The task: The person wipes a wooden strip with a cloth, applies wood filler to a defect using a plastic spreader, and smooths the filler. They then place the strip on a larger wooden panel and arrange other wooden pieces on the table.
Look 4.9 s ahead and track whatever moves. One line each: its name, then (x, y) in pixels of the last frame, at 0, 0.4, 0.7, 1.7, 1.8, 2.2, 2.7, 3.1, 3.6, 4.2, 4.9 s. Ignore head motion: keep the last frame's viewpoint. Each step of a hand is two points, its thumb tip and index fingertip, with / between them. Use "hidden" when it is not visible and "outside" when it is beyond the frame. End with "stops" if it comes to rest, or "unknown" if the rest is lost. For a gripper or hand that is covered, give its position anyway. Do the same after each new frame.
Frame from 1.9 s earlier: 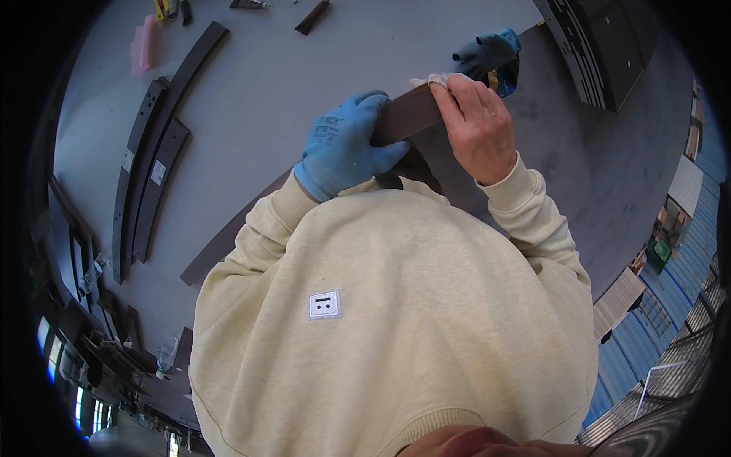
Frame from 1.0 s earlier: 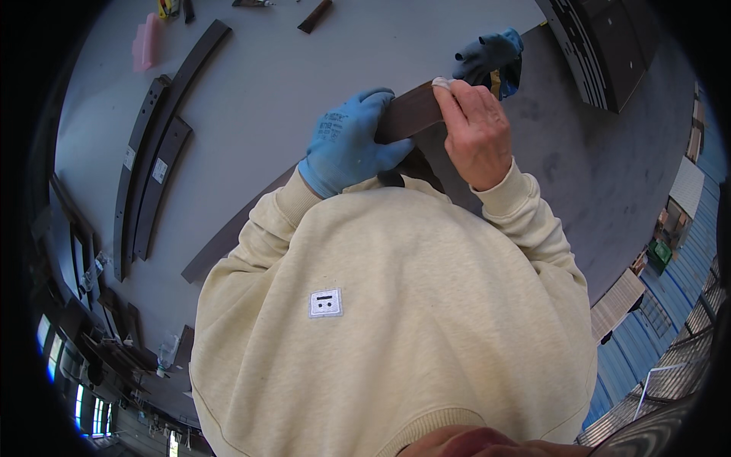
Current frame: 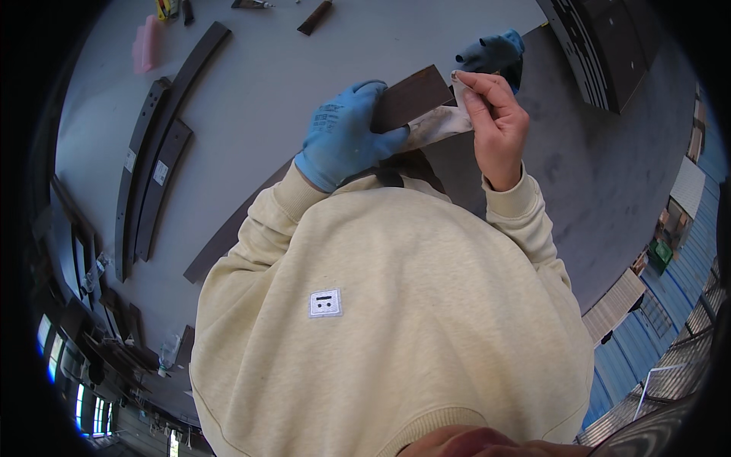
long curved brown wooden strip: (320, 150) (322, 152) (321, 151) (316, 150) (316, 150) (310, 161) (311, 172) (307, 171) (301, 164) (298, 140) (275, 152)
stained off-white cloth: (445, 119) (455, 97) (454, 98) (444, 98) (443, 100) (462, 94) (431, 94) (419, 88) (450, 76) (430, 99) outside
left hand: (400, 129)/(388, 90) (401, 133)/(390, 93) (401, 131)/(389, 94) (398, 128)/(387, 91) (398, 127)/(387, 90) (402, 130)/(387, 91) (408, 142)/(394, 111) (407, 147)/(398, 113) (393, 136)/(382, 96) (382, 106)/(367, 84) (372, 95)/(355, 71)
right hand: (463, 92)/(455, 77) (453, 81)/(449, 67) (459, 76)/(457, 57) (447, 83)/(449, 77) (447, 86)/(449, 81) (463, 67)/(466, 66) (410, 87)/(410, 82) (437, 90)/(440, 86) (465, 60)/(467, 52) (447, 85)/(450, 80) unknown

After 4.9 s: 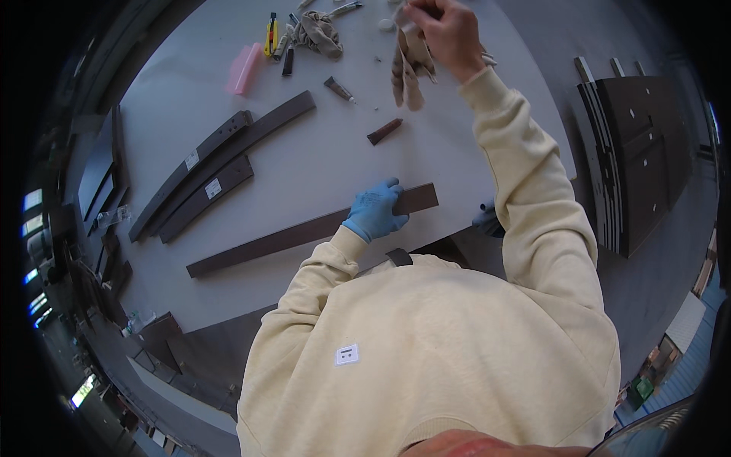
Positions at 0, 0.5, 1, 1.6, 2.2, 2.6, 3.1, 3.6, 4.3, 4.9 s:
long curved brown wooden strip: (314, 230) (323, 202) stops
stained off-white cloth: (411, 63) (466, 58) stops
translucent white plastic spreader: hidden hidden (483, 111) (411, 63) (406, 57) stops
reddish-brown filler tube: (385, 130) (385, 130) (385, 130) (385, 130) (379, 131) (357, 119) (357, 119) (357, 119) hidden hidden
dark brown filler tube with label: (338, 88) (338, 88) (338, 88) (338, 88) (338, 88) (338, 88) (344, 93) (363, 90) (381, 85) (383, 85)
left hand: (404, 216)/(400, 190) (400, 185)/(393, 158) (386, 188)/(362, 152) (377, 175)/(355, 154) (383, 143)/(374, 133) (347, 125)/(341, 108) (339, 97)/(345, 85) (358, 97)/(359, 82) (377, 94)/(375, 77) (379, 95)/(381, 78)
right hand: (414, 11)/(410, 11) (460, 82)/(461, 76) (497, 129)/(502, 122) (426, 88)/(427, 80) (375, 108)/(377, 105) (396, 99)/(401, 99) (405, 96)/(408, 99) (399, 90)/(401, 91) (403, 83)/(401, 80) (403, 83)/(403, 80)

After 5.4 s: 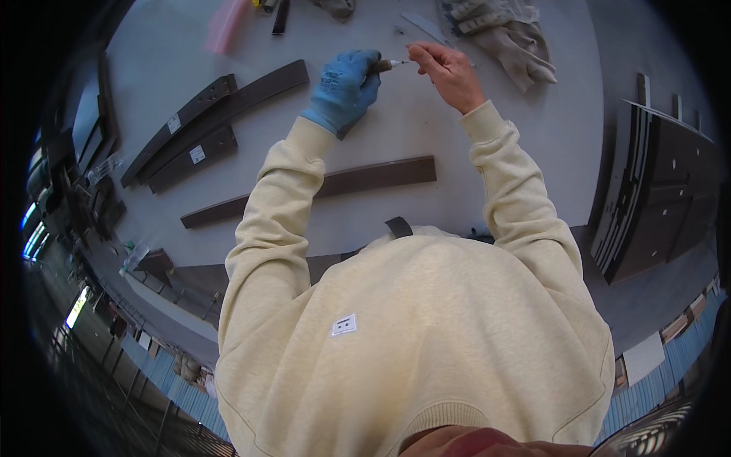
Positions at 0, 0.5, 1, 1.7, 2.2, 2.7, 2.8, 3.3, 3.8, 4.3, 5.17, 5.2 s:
reddish-brown filler tube: hidden (354, 118) (370, 113) (385, 123) (391, 135) (394, 128) (389, 115) hidden hidden hidden hidden hidden
dark brown filler tube with label: (380, 66) (320, 26) stops
blue work glove: (485, 248) (485, 248) (485, 248) (485, 248) (485, 248) (485, 248) (485, 248) (485, 248) (482, 247) (411, 288) (400, 302) (401, 303)
left hand: (375, 73)/(377, 56) (357, 118)/(342, 103) (371, 121)/(373, 108) (378, 130)/(385, 118) (384, 136)/(392, 137) (384, 134)/(394, 125) (375, 115)/(383, 106) (321, 115)/(293, 87) (324, 191)/(305, 163) (407, 260)/(418, 246) (382, 265)/(373, 237) (381, 274)/(370, 247)
right hand: (410, 54)/(411, 55) (392, 39)/(395, 28) (388, 105)/(389, 93) (400, 118)/(401, 109) (403, 128)/(410, 128) (404, 113)/(415, 141) (415, 98)/(414, 127) (540, 203)/(537, 193) (501, 222)/(514, 220) (467, 268)/(467, 248) (452, 282)/(454, 287) (449, 284)/(450, 290)

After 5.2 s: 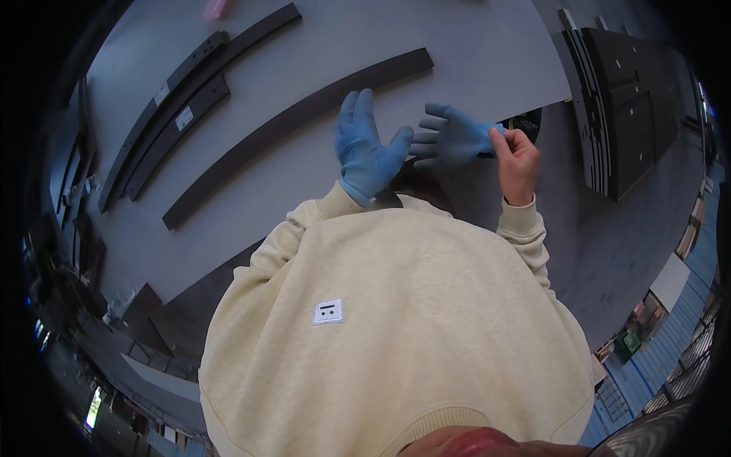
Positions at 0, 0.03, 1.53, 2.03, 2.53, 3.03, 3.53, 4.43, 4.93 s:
long curved brown wooden strip: (286, 121) (286, 121) (286, 121) (301, 94) (273, 49) (288, 56) (282, 61) (250, 62) (307, 94)
stained off-white cloth: outside outside outside outside outside outside outside (293, 178) (563, 88)
blue work glove: (455, 135) (457, 134) (505, 93) hidden hidden hidden hidden hidden hidden
left hand: (414, 130)/(394, 108) (419, 129)/(396, 104) (496, 161)/(491, 155) (330, 89)/(312, 61) (312, 40)/(289, 19) (311, 56)/(292, 37) (304, 60)/(286, 40) (283, 56)/(259, 41) (336, 91)/(320, 67)
right hand: (492, 127)/(496, 142) (490, 129)/(494, 146) (516, 64)/(507, 63) (466, 32)/(485, 23) (336, 196)/(314, 176) (527, 52)/(543, 44) (476, 7)/outside (305, 185)/(289, 175) (561, 83)/(562, 77)

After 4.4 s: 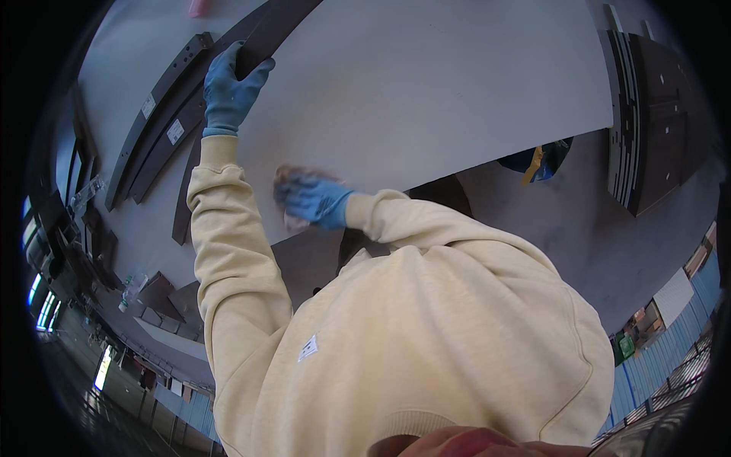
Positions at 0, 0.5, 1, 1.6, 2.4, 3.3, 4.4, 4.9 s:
long curved brown wooden strip: (238, 69) (309, 99) (332, 104) (334, 117) (340, 136) (303, 289) (320, 382) (323, 392)
stained off-white cloth: (295, 194) (606, 110) outside outside stops
translucent white plastic spreader: outside outside outside outside hidden (402, 215) (399, 338) (389, 360)
left hand: (272, 63)/(243, 45) (339, 102)/(319, 72) (356, 117)/(338, 83) (358, 131)/(344, 91) (370, 152)/(354, 105) (306, 273)/(306, 228) (335, 356)/(345, 317) (338, 359)/(345, 326)
right hand: (308, 199)/(290, 190) (605, 106)/(607, 99) outside outside outside (409, 244)/(393, 218) (419, 292)/(381, 301) (402, 308)/(377, 335)

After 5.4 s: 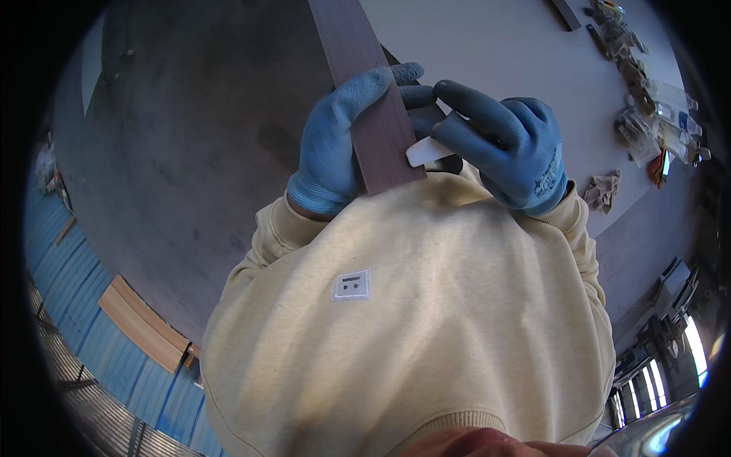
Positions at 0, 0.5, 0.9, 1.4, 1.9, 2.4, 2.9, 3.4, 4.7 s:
long curved brown wooden strip: (352, 48) (358, 42) (351, 32) (354, 24) (359, 19) (360, 13) (363, 13) (359, 13) (389, 4)
translucent white plastic spreader: (432, 150) (437, 144) (455, 125) (467, 107) (449, 111) (482, 98) (458, 101) (474, 100) hidden
left hand: (376, 70)/(415, 74) (383, 66)/(419, 70) (373, 50)/(412, 60) (383, 41)/(413, 54) (389, 34)/(417, 45) (391, 30)/(418, 42) (390, 28)/(421, 41) (386, 29)/(419, 40) (441, 63)/(449, 57)
right hand: (458, 142)/(431, 123) (462, 134)/(438, 115) (476, 118)/(459, 97) (500, 109)/(473, 85) (480, 108)/(451, 83) (504, 93)/(490, 66) (486, 98)/(456, 72) (504, 96)/(478, 77) (584, 77)/(609, 64)

